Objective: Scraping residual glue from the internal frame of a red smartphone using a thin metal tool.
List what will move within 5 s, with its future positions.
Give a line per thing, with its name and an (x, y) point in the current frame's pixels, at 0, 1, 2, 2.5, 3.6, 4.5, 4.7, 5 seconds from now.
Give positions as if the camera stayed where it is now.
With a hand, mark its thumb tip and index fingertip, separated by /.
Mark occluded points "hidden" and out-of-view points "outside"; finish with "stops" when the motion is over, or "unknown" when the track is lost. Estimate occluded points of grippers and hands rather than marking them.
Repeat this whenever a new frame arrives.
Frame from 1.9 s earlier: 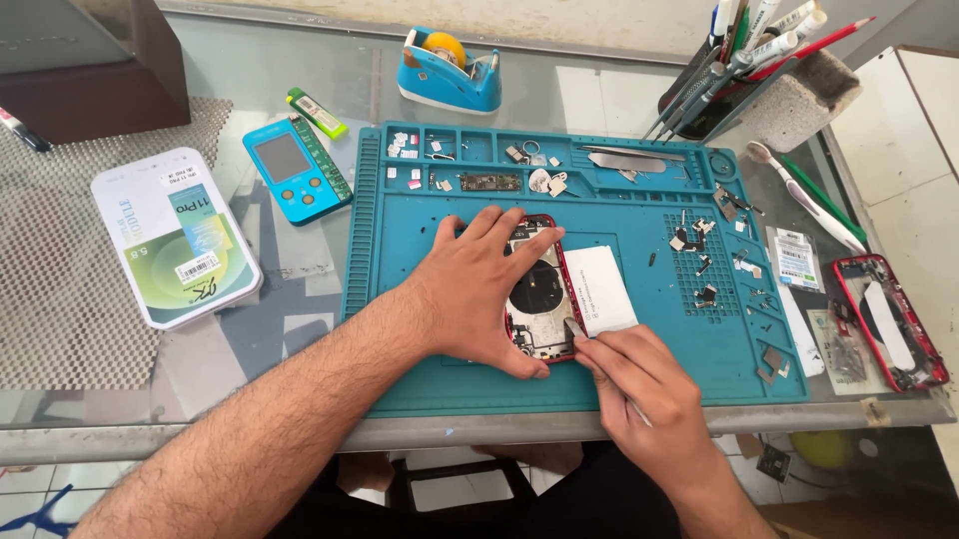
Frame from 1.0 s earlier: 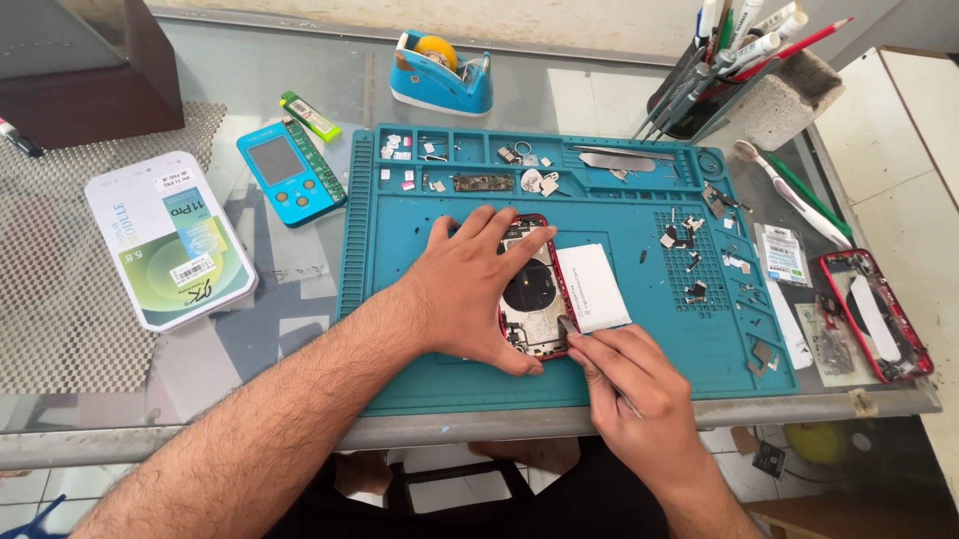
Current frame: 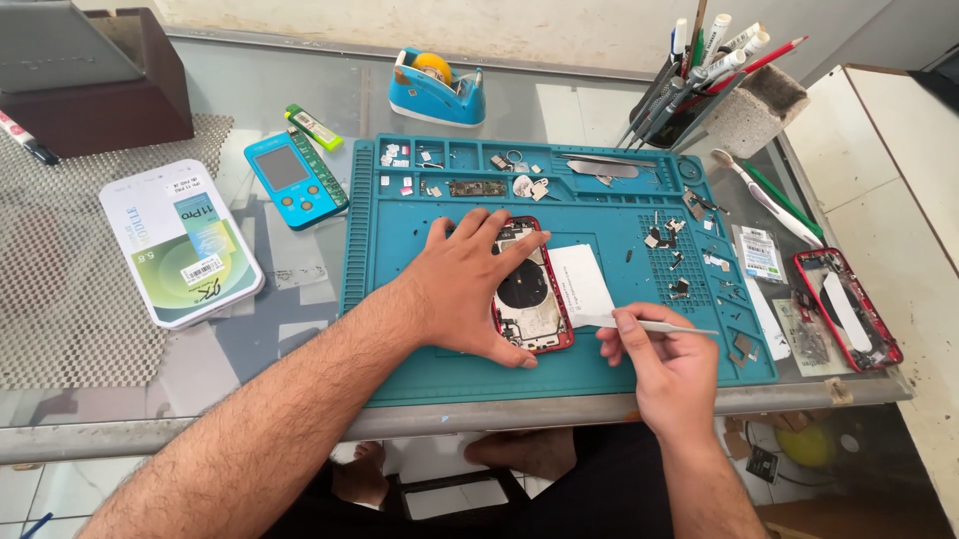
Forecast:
thin metal scraping tool: (644, 325) (699, 301) (875, 90) (877, 98) (650, 299) (676, 315) (697, 325) (687, 330)
right hand: (621, 317)/(613, 317) (692, 299)/(667, 291) (865, 78)/(841, 85) (867, 86)/(826, 106) (636, 301)/(643, 295) (661, 316)/(660, 308) (676, 322)/(687, 319) (671, 325)/(671, 313)

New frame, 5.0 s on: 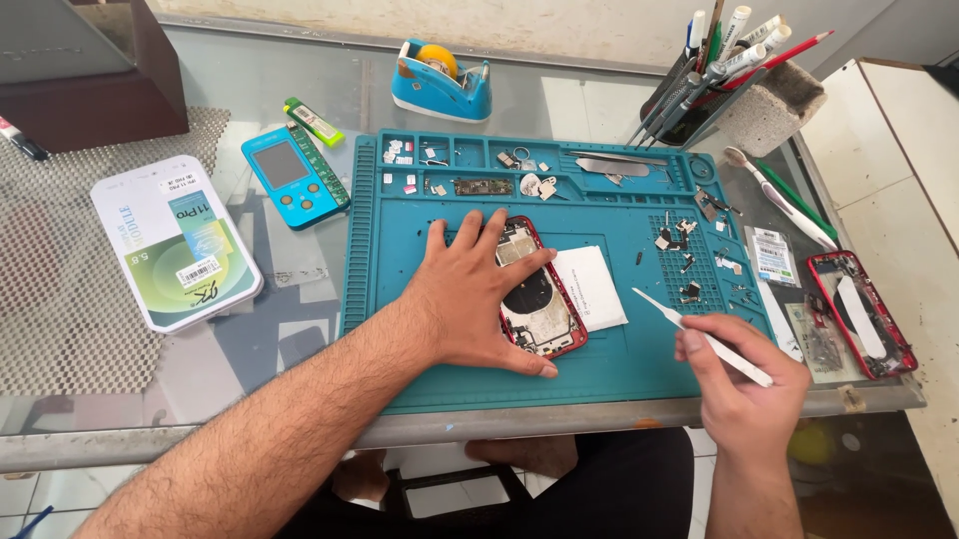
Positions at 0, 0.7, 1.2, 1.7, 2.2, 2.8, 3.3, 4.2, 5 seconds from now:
thin metal scraping tool: (703, 337) (897, 116) (879, 136) (881, 136) (884, 137) (784, 267) (618, 368) (612, 367) (609, 361)
right hand: (686, 332)/(686, 320) (886, 110)/(884, 112) (867, 122)/(861, 120) (870, 130)/(869, 129) (876, 132)/(871, 130) (741, 266)/(734, 277) (602, 361)/(594, 345) (602, 363)/(585, 343) (597, 354)/(583, 334)

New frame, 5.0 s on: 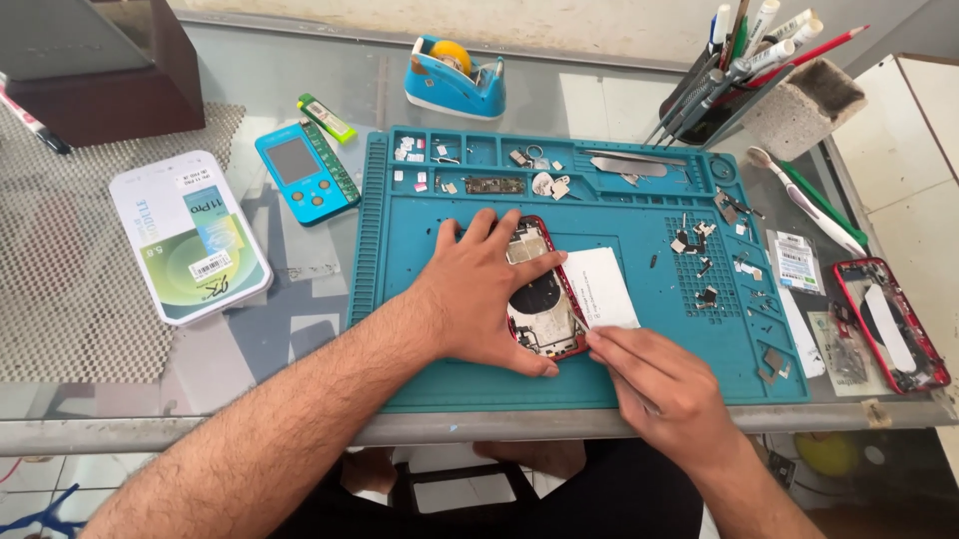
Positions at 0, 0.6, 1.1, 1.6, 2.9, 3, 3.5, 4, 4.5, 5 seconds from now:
thin metal scraping tool: (614, 368) (615, 366) (623, 376) (621, 370) (618, 366) (616, 360) (616, 360) (620, 370) (622, 388) (621, 381)
right hand: (603, 361)/(589, 340) (602, 360)/(588, 339) (606, 367)/(597, 348) (606, 361)/(593, 342) (604, 360)/(591, 339) (601, 353)/(589, 333) (598, 358)/(586, 335) (602, 368)/(592, 349) stops

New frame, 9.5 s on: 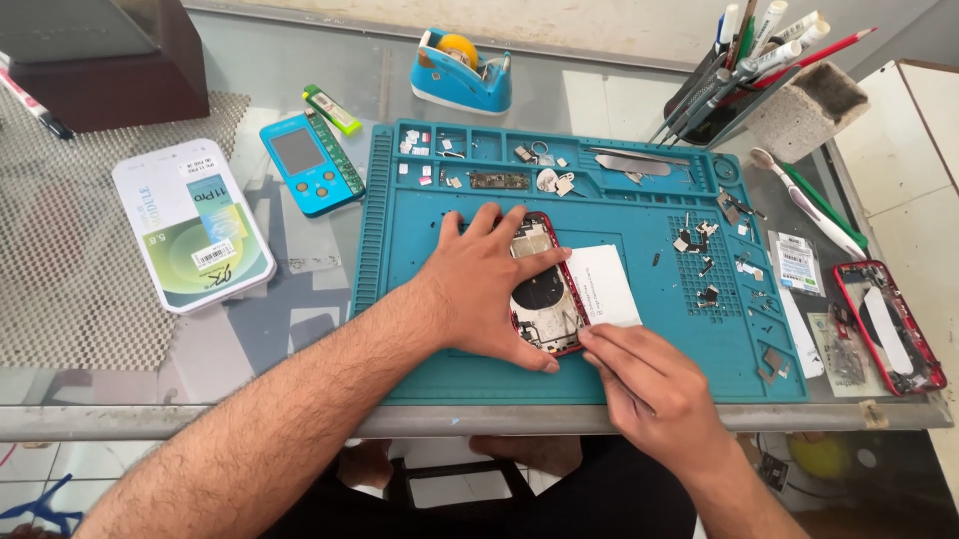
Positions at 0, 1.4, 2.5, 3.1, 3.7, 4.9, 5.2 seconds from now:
thin metal scraping tool: (614, 365) (589, 368) (603, 355) (600, 361) (599, 368) (608, 356) (611, 360)

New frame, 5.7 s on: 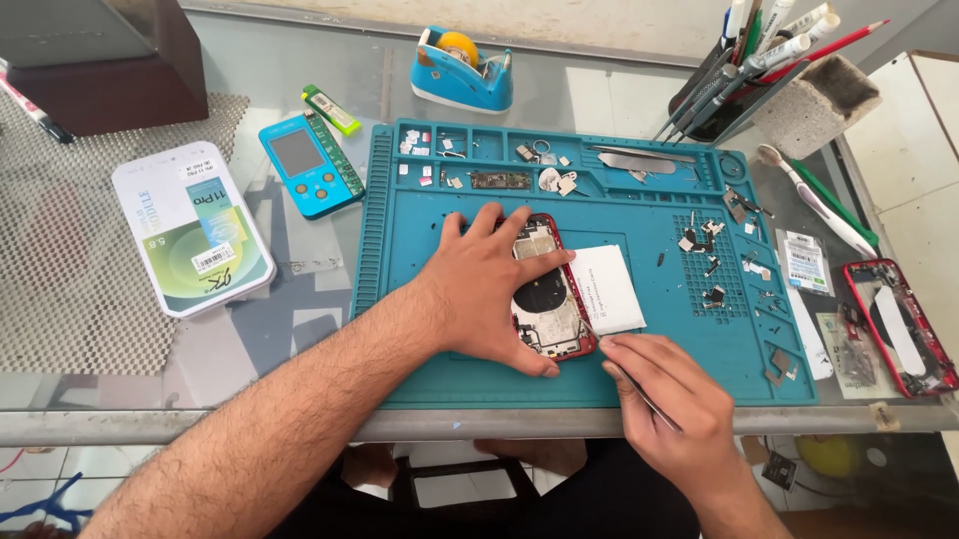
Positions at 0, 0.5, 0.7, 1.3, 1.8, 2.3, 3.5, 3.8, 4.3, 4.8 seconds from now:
thin metal scraping tool: (637, 385) (625, 388) (622, 386) (622, 393) (623, 384) (621, 380) (626, 380) (626, 382) (623, 369) (621, 358)

